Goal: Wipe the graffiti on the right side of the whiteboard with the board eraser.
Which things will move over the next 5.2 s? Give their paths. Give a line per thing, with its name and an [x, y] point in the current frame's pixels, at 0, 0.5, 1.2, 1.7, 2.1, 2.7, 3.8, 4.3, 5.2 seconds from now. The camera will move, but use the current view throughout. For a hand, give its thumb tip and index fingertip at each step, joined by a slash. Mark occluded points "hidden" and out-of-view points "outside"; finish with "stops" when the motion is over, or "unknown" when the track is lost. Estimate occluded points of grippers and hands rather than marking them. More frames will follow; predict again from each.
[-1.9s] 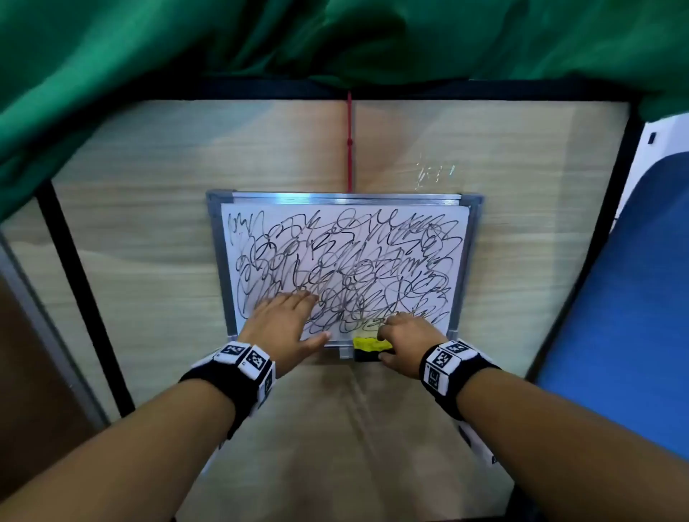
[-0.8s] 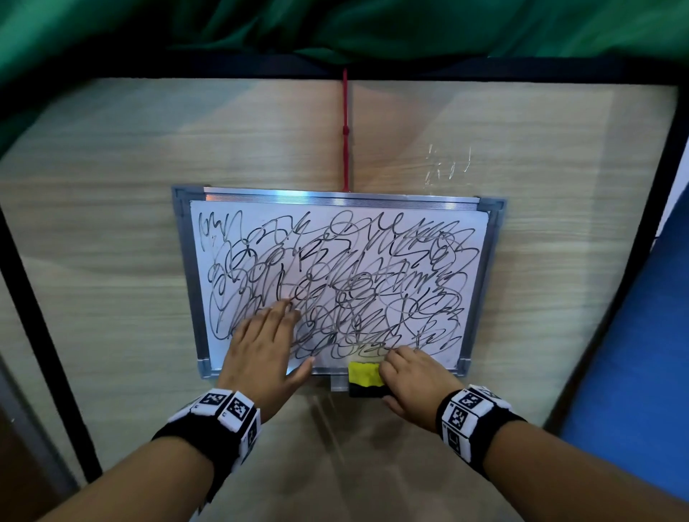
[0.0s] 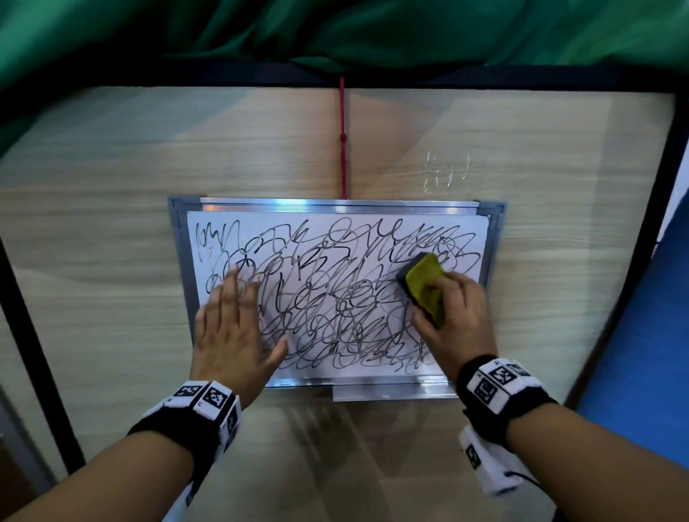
yellow and black board eraser: [426, 286] [431, 258] [430, 259] [431, 259] [432, 256] [443, 253] [429, 258] [454, 255] [469, 265]
left hand: [291, 338]/[256, 281] [261, 357]/[232, 253] [321, 292]/[309, 226] [347, 270]/[335, 206] [348, 267]/[337, 204] [340, 270]/[336, 205] stops
right hand: [416, 314]/[433, 288] [416, 278]/[436, 258] [418, 283]/[434, 257] [419, 282]/[436, 256] [422, 281]/[439, 247] [432, 275]/[451, 243] [421, 280]/[435, 246] [441, 276]/[460, 243] [449, 280]/[473, 251]

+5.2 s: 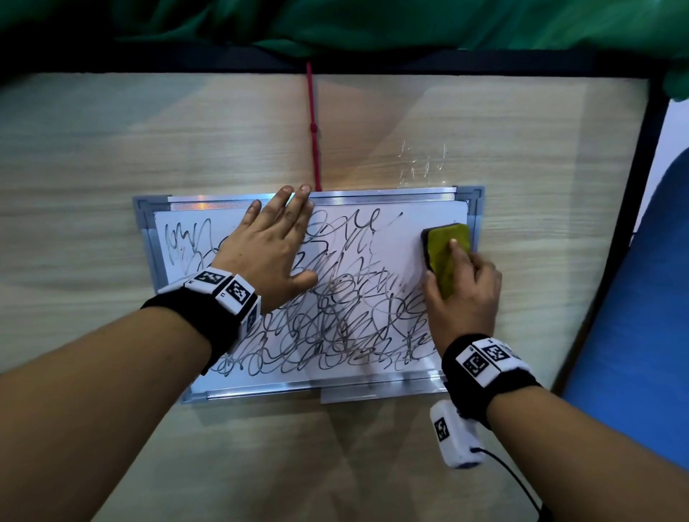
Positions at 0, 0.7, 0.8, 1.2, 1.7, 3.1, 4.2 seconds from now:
yellow and black board eraser: [448, 257] [401, 248] [412, 246] [403, 242] [382, 234] [349, 250] [349, 245]
left hand: [316, 270]/[310, 197] [315, 268]/[308, 196] [315, 269]/[309, 195] [315, 270]/[310, 196] [316, 269]/[311, 195] [301, 249]/[309, 194] [289, 251]/[302, 192]
right hand: [429, 274]/[452, 243] [401, 274]/[406, 236] [407, 271]/[413, 235] [402, 266]/[404, 231] [388, 260]/[385, 223] [359, 271]/[346, 238] [360, 270]/[344, 237]

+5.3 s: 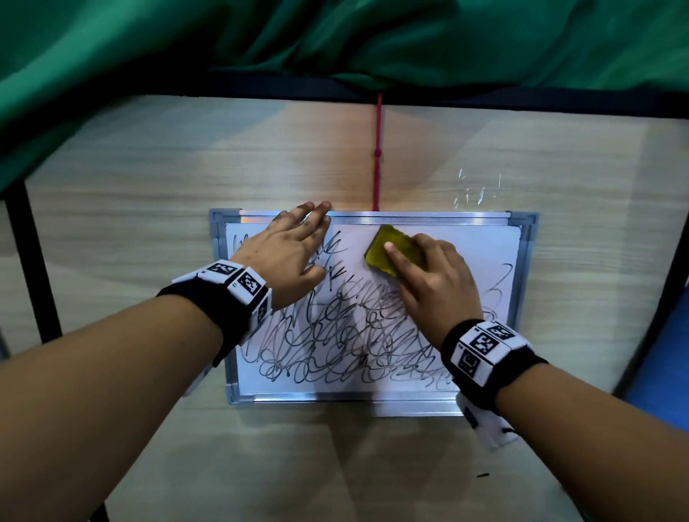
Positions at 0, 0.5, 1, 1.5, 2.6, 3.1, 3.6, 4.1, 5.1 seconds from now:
yellow and black board eraser: [396, 254] [379, 251] [356, 253] [347, 254] [351, 250] [348, 245] [319, 255] [314, 258] [303, 251]
left hand: [322, 261]/[331, 208] [323, 261]/[331, 210] [320, 257]/[331, 212] [288, 261]/[294, 205] [283, 256]/[294, 207] [284, 255]/[295, 206] [282, 253]/[294, 207] [280, 250]/[294, 207] [226, 266]/[249, 204]
right hand: [401, 278]/[396, 243] [388, 278]/[379, 239] [363, 283]/[354, 243] [356, 284]/[347, 244] [360, 277]/[346, 240] [362, 264]/[341, 237] [325, 281]/[310, 247] [323, 288]/[310, 250] [313, 284]/[300, 242]

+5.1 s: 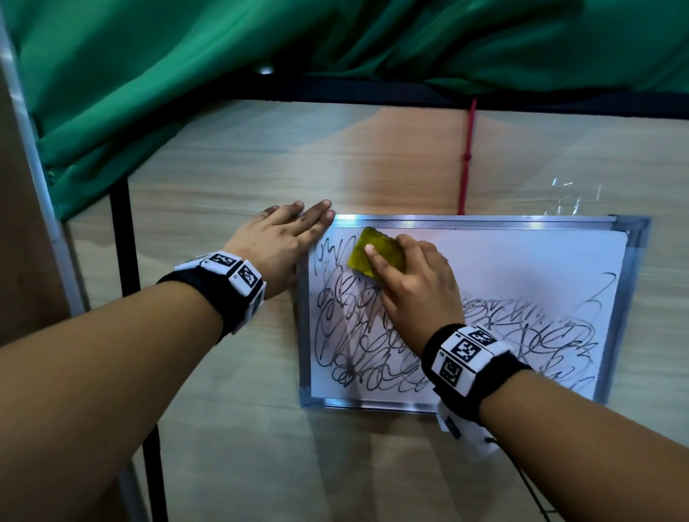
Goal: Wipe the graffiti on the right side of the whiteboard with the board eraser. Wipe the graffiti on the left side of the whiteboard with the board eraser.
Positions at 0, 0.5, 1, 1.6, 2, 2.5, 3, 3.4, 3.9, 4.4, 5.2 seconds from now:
yellow and black board eraser: [380, 256] [356, 262] [345, 263] [348, 259] [352, 260] [353, 275] [349, 274] [378, 259] [379, 263] [344, 282] [338, 315]
left hand: [302, 267]/[330, 207] [304, 275]/[331, 206] [302, 274]/[331, 205] [298, 273]/[329, 208] [298, 273]/[329, 207] [297, 277]/[329, 208] [300, 272]/[330, 208] [297, 275]/[329, 209] [296, 275]/[327, 208] [297, 272]/[329, 207] [295, 279]/[328, 209]
right hand: [387, 290]/[378, 248] [366, 289]/[353, 252] [365, 295]/[343, 254] [370, 289]/[348, 253] [374, 289]/[351, 254] [374, 300]/[347, 270] [369, 303]/[342, 270] [387, 288]/[365, 258] [394, 291]/[373, 260] [366, 304]/[340, 275] [352, 333]/[332, 314]

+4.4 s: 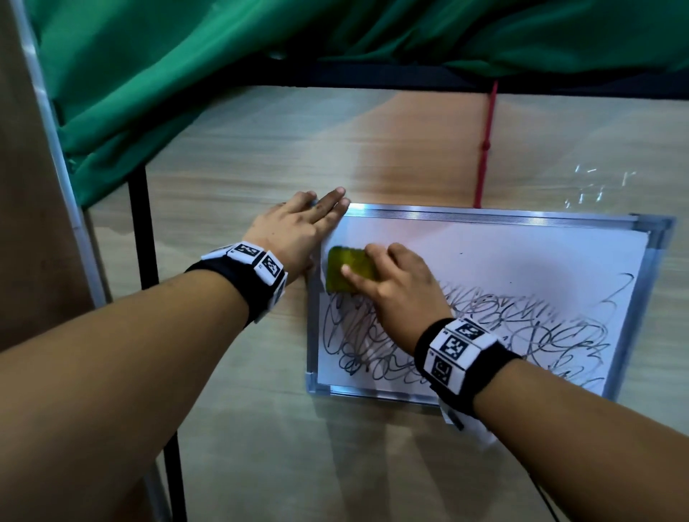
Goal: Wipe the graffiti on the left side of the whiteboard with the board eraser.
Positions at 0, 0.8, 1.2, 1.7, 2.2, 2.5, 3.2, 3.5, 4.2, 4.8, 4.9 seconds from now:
yellow and black board eraser: [357, 271] [351, 304] [355, 306] [366, 265] [375, 267] [378, 281] [376, 303] [359, 315] [357, 311] [360, 317] [359, 308]
left hand: [311, 261]/[343, 196] [309, 268]/[342, 197] [309, 270]/[341, 198] [310, 268]/[343, 198] [310, 267]/[343, 198] [315, 269]/[343, 198] [311, 297]/[340, 214] [310, 296]/[341, 214] [313, 286]/[344, 212] stops
right hand: [379, 293]/[354, 264] [366, 322]/[346, 303] [377, 325]/[351, 302] [383, 290]/[360, 261] [392, 296]/[367, 265] [400, 310]/[373, 276] [395, 330]/[367, 300] [382, 344]/[354, 312] [374, 330]/[351, 308] [373, 339]/[352, 322] [376, 333]/[352, 308]

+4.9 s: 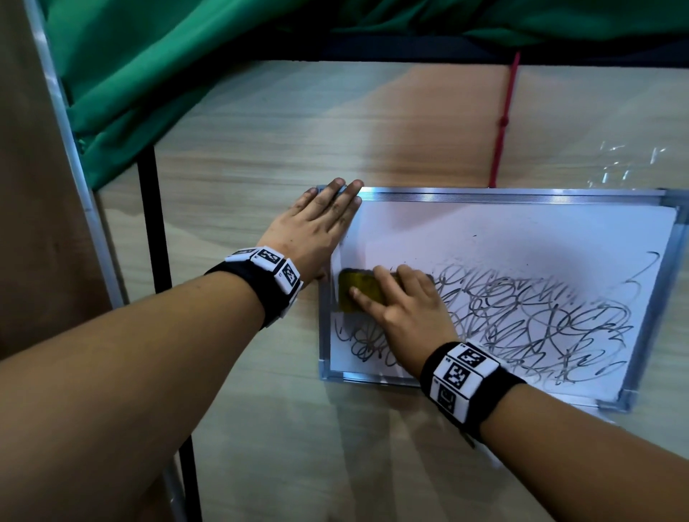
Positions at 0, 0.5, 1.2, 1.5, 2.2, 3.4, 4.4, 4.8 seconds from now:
yellow and black board eraser: [369, 291] [357, 312] [372, 288] [379, 288] [381, 282] [372, 316] [380, 319] [374, 339]
left hand: [323, 269]/[355, 193] [321, 271]/[353, 193] [325, 268]/[355, 193] [322, 273]/[354, 195] [322, 264]/[354, 194] [321, 277]/[353, 195] [329, 328]/[333, 257] [327, 324]/[332, 254]
right hand: [386, 316]/[362, 291] [372, 331]/[356, 318] [385, 311]/[363, 289] [401, 318]/[372, 290] [405, 309]/[375, 279] [394, 343]/[366, 314] [400, 344]/[371, 316] [388, 352]/[367, 337]

